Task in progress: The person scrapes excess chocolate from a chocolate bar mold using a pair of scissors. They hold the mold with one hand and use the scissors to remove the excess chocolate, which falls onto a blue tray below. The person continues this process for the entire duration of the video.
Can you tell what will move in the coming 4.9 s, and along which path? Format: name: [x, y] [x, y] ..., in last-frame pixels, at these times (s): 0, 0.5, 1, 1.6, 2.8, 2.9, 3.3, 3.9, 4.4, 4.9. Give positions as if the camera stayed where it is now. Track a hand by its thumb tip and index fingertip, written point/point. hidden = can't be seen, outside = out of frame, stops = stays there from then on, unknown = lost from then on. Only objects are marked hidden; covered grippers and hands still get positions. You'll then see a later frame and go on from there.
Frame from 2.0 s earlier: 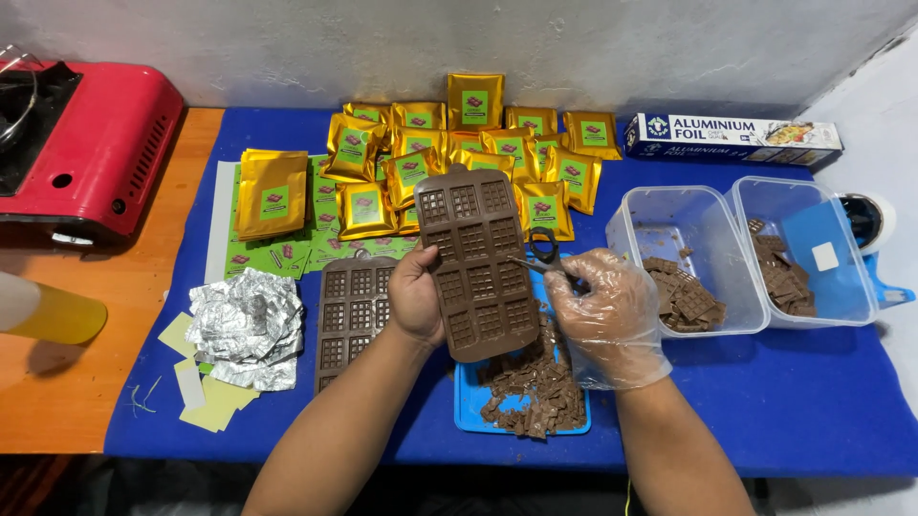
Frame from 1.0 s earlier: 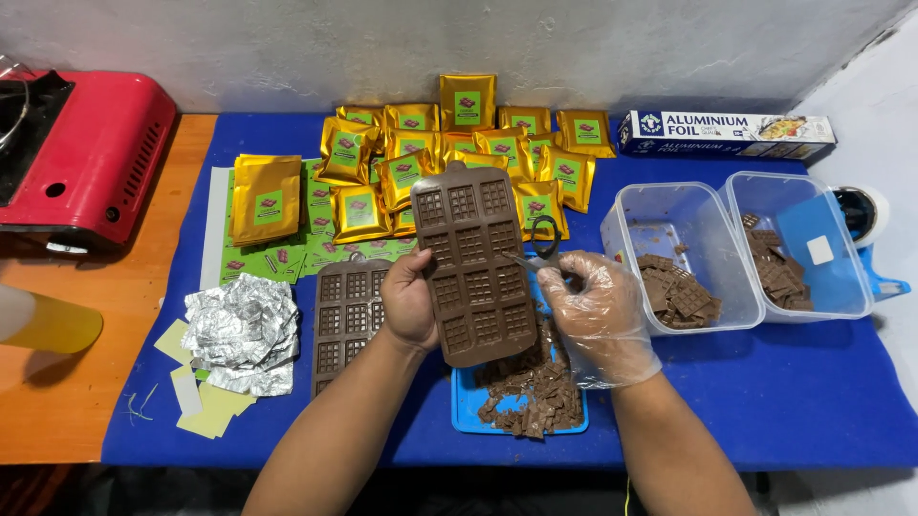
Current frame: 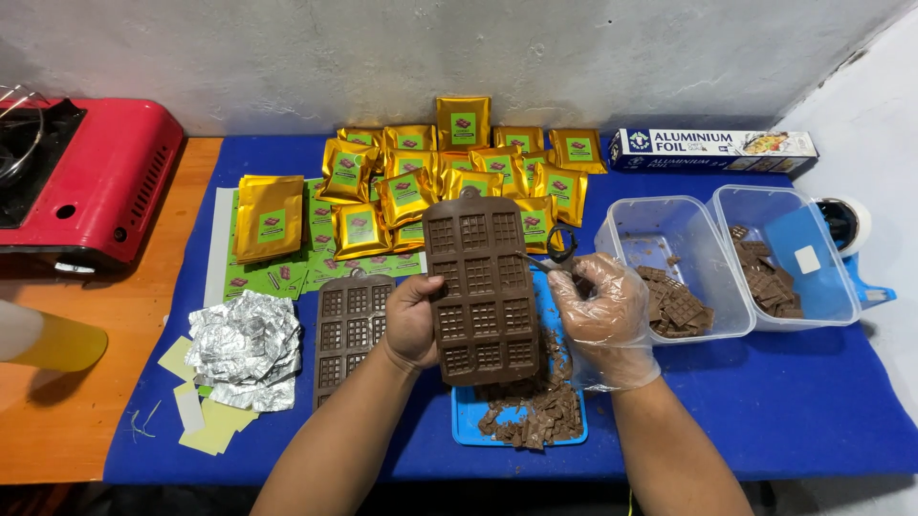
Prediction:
brown silicone chocolate bar mold: [482, 288] [484, 288] [483, 288] [488, 286] [485, 289] [485, 291] [480, 285] [463, 279] [462, 278] [476, 285]
black-handled scissors: [559, 265] [557, 269] [553, 273] [564, 261] [552, 270] [549, 275] [532, 278] [549, 268] [551, 269] [527, 284]
left hand: [440, 282]/[476, 268] [442, 284]/[474, 267] [443, 285]/[469, 267] [459, 293]/[486, 266] [458, 284]/[491, 260] [449, 286]/[471, 261] [453, 279]/[482, 252] [434, 274]/[448, 248] [430, 268]/[448, 244] [446, 272]/[464, 260]
right hand: [549, 269]/[569, 286] [550, 268]/[565, 284] [550, 270]/[564, 287] [569, 258]/[575, 278] [568, 274]/[564, 275] [566, 274]/[560, 277] [556, 278]/[546, 285] [563, 272]/[561, 283] [560, 271]/[565, 283] [519, 289]/[527, 297]

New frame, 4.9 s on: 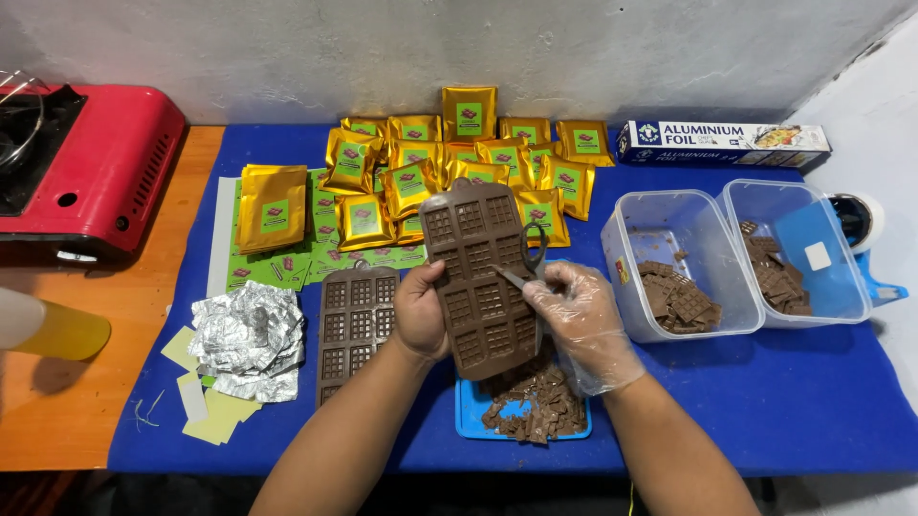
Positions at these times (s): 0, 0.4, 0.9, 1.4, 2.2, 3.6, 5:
brown silicone chocolate bar mold: [482, 278] [497, 268] [489, 260] [484, 259] [481, 261] [499, 273] [505, 276]
black-handled scissors: [534, 278] [551, 266] [563, 259] [563, 261] [553, 264] [498, 306] [510, 301]
left hand: [452, 265]/[471, 252] [472, 280]/[497, 261] [472, 267]/[490, 257] [470, 267]/[499, 258] [445, 259]/[490, 244] [458, 258]/[510, 256] [462, 260]/[514, 258]
right hand: [525, 283]/[534, 291] [543, 270]/[555, 280] [563, 267]/[573, 266] [565, 266]/[571, 268] [555, 268]/[566, 274] [517, 302]/[509, 309] [522, 299]/[515, 306]

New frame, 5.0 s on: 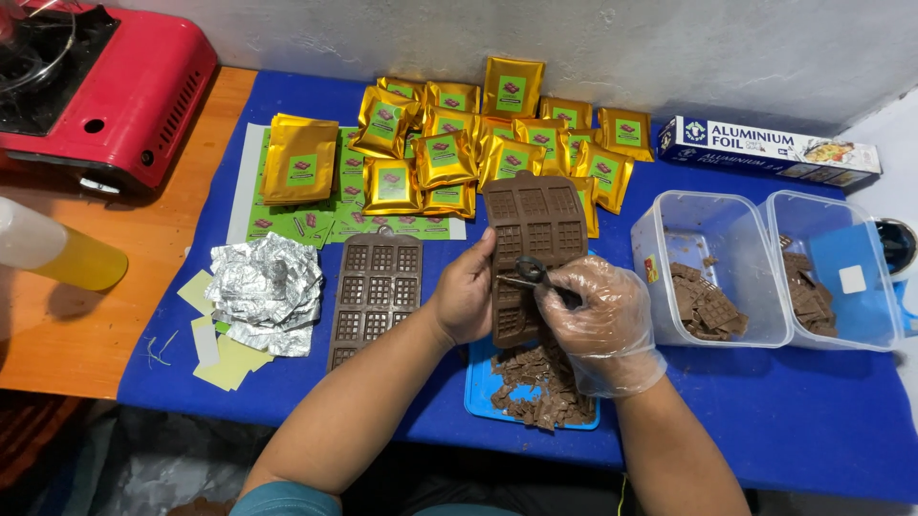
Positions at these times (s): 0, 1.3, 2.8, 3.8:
left hand: [494, 235]/[547, 240] [496, 237]/[547, 241] [515, 239]/[553, 274] [507, 250]/[544, 261]

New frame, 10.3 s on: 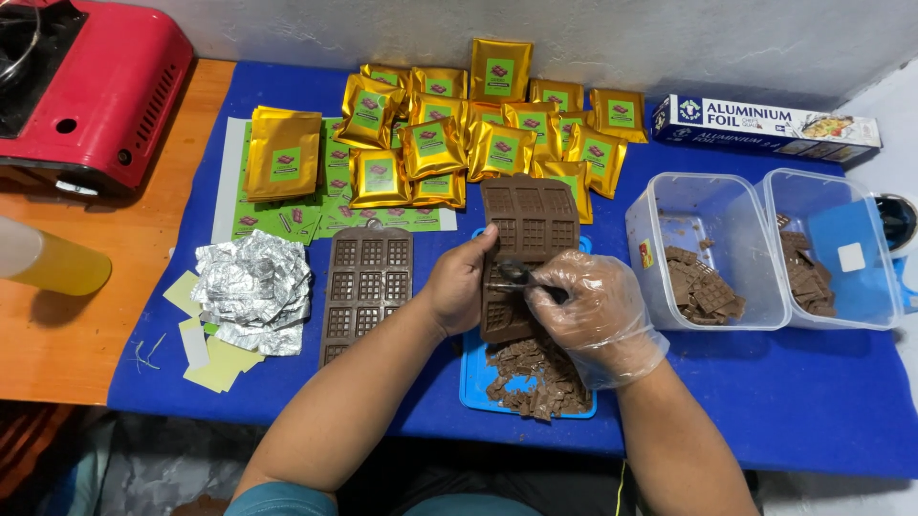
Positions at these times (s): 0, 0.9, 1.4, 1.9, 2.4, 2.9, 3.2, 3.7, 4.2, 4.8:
brown silicone chocolate bar mold: [528, 255] [500, 227] [494, 234] [504, 243] [504, 244] [505, 246] [509, 244] [516, 242] stops
black-handled scissors: [525, 282] [548, 275] [619, 360] [632, 387] [631, 386] [636, 394] [633, 386] [670, 379] [568, 243] [565, 257]
left hand: [500, 233]/[539, 240] [456, 210]/[499, 208] [457, 220]/[489, 205] [467, 227]/[496, 207] [470, 224]/[501, 207] [476, 227]/[509, 212] unknown
right hand: [537, 281]/[533, 285] [552, 279]/[553, 279] [635, 360]/[635, 366] [644, 384]/[636, 396] [645, 382]/[632, 390] [657, 391]/[639, 396] [650, 385]/[630, 390] [664, 383]/[672, 383] [569, 246]/[583, 253] [562, 259]/[577, 265]

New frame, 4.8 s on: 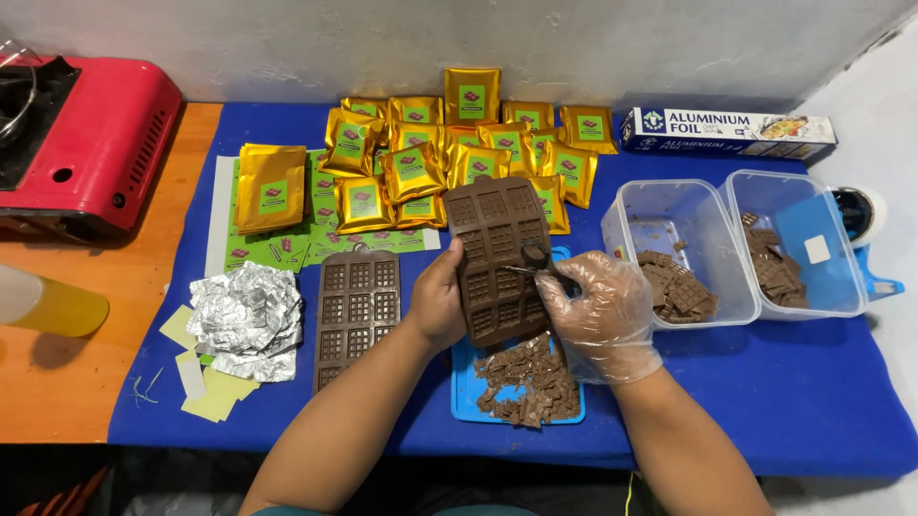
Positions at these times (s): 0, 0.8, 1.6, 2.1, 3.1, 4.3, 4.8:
black-handled scissors: [544, 268] [556, 268] [545, 273] [552, 270] [568, 256] [570, 254] [560, 262]
left hand: [453, 242]/[493, 237] [474, 256]/[518, 251] [478, 254]/[521, 257] [474, 260]/[515, 248] [462, 251]/[504, 228] [459, 252]/[502, 229] [456, 252]/[493, 227]
right hand: [541, 271]/[556, 276] [555, 263]/[561, 275] [547, 273]/[559, 279] [548, 268]/[563, 277] [560, 257]/[579, 267] [558, 258]/[582, 265] [545, 263]/[569, 270]

